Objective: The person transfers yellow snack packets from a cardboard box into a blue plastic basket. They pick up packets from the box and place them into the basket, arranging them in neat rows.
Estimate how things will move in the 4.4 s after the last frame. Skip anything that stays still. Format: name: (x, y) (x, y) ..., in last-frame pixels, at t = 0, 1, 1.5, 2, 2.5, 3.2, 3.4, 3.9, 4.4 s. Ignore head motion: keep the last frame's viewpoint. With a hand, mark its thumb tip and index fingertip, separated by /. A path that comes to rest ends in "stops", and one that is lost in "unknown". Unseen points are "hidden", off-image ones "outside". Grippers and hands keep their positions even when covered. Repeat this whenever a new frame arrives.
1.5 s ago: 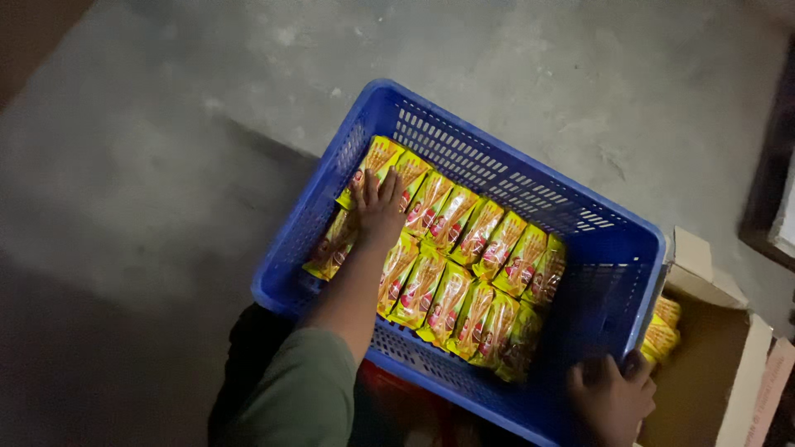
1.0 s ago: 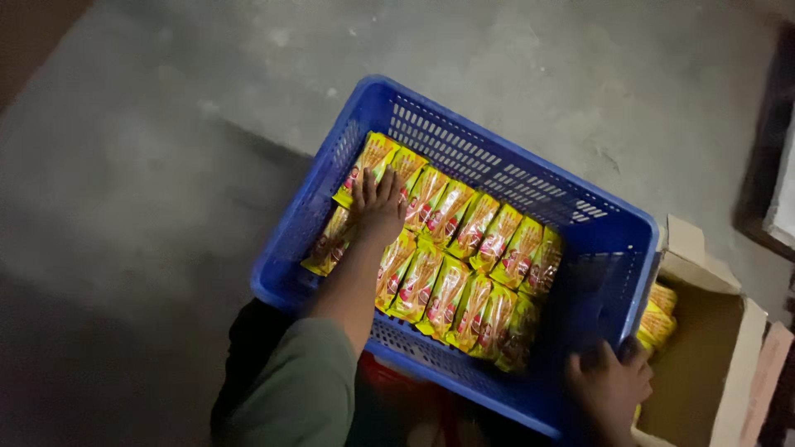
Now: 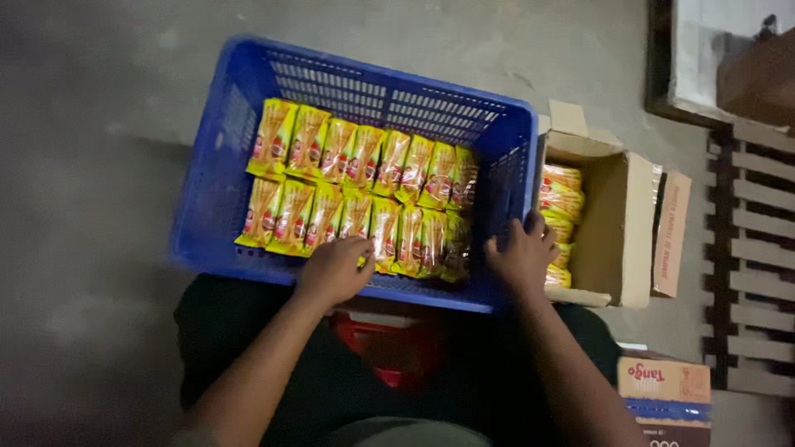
yellow snack packet: (560, 199) (560, 199) (560, 199) (560, 199) (560, 199) (556, 194) (561, 198) (575, 239) (486, 292)
left hand: (372, 260)/(375, 254) (353, 250)/(340, 255) (356, 258)/(353, 261) (417, 267)/(415, 268) (415, 265)/(407, 277) (401, 262)/(396, 271) (402, 260)/(398, 265) (422, 261)/(408, 275) (456, 310)/(459, 294)
right hand: (492, 241)/(510, 232) (400, 411)/(404, 416) (403, 360)/(384, 357) (565, 303)/(550, 320) (573, 226)/(563, 226) (563, 200)/(549, 211) (566, 204)/(559, 216) (591, 241)/(600, 262) (496, 282)/(494, 282)

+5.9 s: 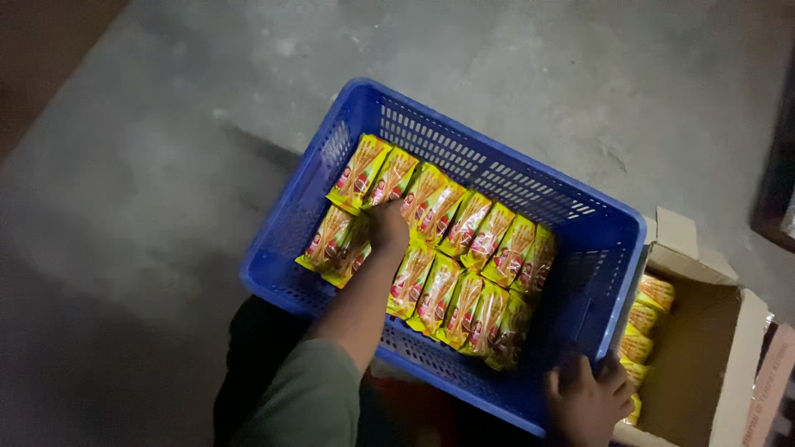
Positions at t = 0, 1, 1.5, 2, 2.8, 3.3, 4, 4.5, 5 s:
yellow snack packet: (655, 293) (655, 293) (655, 293) (655, 293) (655, 293) (650, 288) (686, 318) (596, 382) (504, 394)
left hand: (395, 212)/(401, 204) (420, 219)/(423, 188) (430, 231)/(423, 200) (447, 353)/(452, 339) (454, 339)/(436, 348) (436, 328)/(427, 340) (455, 336)/(438, 346) (462, 352)/(450, 359) (482, 419)/(477, 397)
right hand: (553, 372)/(576, 363) (551, 376)/(569, 365) (548, 374)/(569, 362) (556, 371)/(570, 361) (642, 319)/(631, 308) (653, 286)/(630, 291) (689, 329)/(698, 344) (610, 387)/(620, 395) (522, 399)/(522, 382)

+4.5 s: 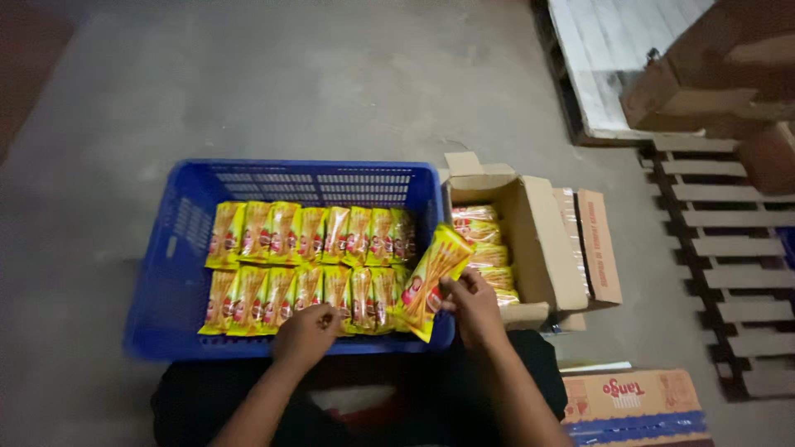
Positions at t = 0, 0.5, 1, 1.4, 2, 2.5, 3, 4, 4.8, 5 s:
yellow snack packet: (434, 281) (370, 323) (311, 271) (310, 232) stops
left hand: (341, 316)/(337, 327) (358, 349)/(355, 338) (304, 297)/(301, 295) (304, 251)/(304, 258) (295, 249)/(298, 239) (329, 250)/(320, 226) (334, 263)/(325, 245) (356, 319)/(349, 326) (351, 313)/(344, 330) (350, 313)/(344, 331)
right hand: (443, 279)/(453, 280) (379, 317)/(379, 308) (430, 285)/(451, 249) (432, 285)/(448, 248) (432, 289)/(452, 250) (435, 288)/(454, 251) (435, 290)/(452, 248) (473, 265)/(474, 257) (482, 298)/(511, 295) (516, 293)/(513, 294)

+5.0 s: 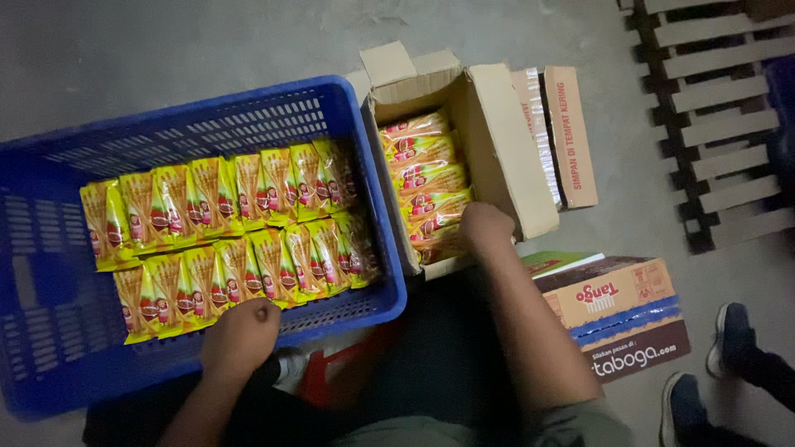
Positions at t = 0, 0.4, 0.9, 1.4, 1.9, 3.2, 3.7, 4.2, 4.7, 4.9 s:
yellow snack packet: (439, 233) (441, 228) (452, 204) (389, 292) (309, 334) (246, 184) stops
left hand: (270, 309)/(270, 329) (272, 310)/(271, 333) (271, 312)/(277, 316) (293, 338)/(312, 306) (305, 378)/(301, 365) (250, 219)/(241, 211) (246, 211)/(221, 209) (259, 211)/(230, 192) (249, 207)/(229, 203) (250, 257)/(249, 257)
right hand: (473, 223)/(471, 223) (447, 243)/(463, 211) (466, 202)/(476, 206) (420, 263)/(426, 272) (321, 288)/(308, 282) (361, 266)/(369, 248) stops

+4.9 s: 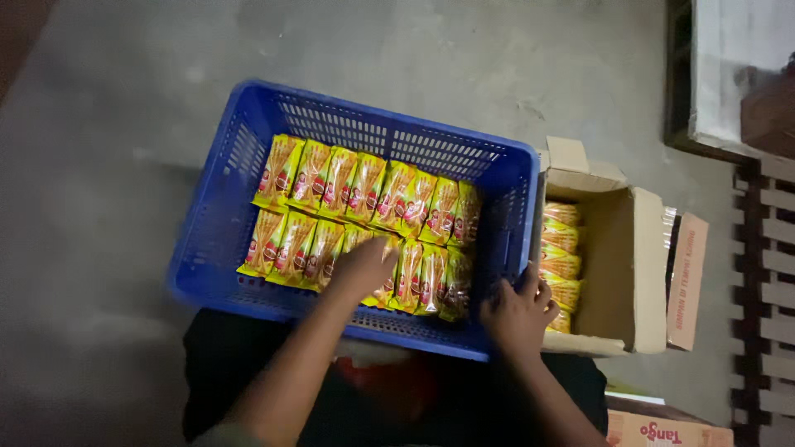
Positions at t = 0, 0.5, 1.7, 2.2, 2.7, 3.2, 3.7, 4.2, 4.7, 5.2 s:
yellow snack packet: (563, 294) (563, 294) (543, 283) (599, 270) (545, 298) (457, 323) (391, 244) (430, 198) stops
left hand: (400, 250)/(390, 249) (408, 310)/(401, 301) (412, 295)/(398, 317) (414, 294)/(399, 313) (420, 308)/(419, 297) (447, 367)/(437, 362) (389, 267)/(382, 277) (429, 218)/(419, 221) (414, 216)/(413, 215) (422, 232)/(419, 206)
right hand: (490, 303)/(499, 294) (493, 301)/(502, 286) (537, 289)/(544, 288) (613, 272)/(597, 292) (559, 300)/(551, 309) (475, 318)/(451, 318) (491, 296)/(528, 260) stops

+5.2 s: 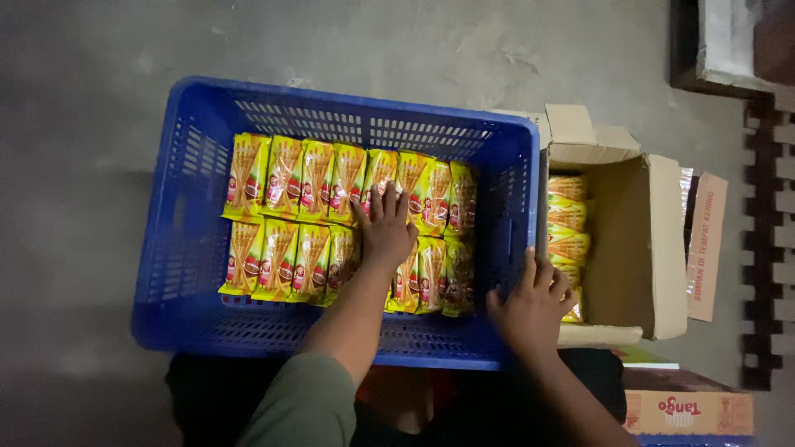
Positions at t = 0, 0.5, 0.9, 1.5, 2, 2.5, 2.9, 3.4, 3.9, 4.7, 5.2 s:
yellow snack packet: (568, 245) (568, 245) (568, 245) (568, 245) (568, 245) (568, 245) (568, 245) (562, 240) (592, 246) (532, 352) (469, 374)
left hand: (411, 227)/(405, 197) (411, 225)/(405, 194) (410, 222)/(401, 188) (403, 252)/(393, 235) (419, 335)/(412, 323) (416, 316)/(409, 313) (411, 313)/(410, 325) (410, 311)/(405, 325) (413, 311)/(408, 328) (447, 369)/(448, 337) (436, 365)/(426, 352)
right hand: (499, 295)/(531, 250) (498, 295)/(530, 249) (499, 295)/(531, 248) (499, 295)/(530, 250) (512, 295)/(530, 262) (571, 260)/(565, 251) (559, 247)/(565, 262) (534, 241)/(532, 249) (568, 245)/(577, 256) (523, 318)/(519, 300) (513, 318)/(494, 299)

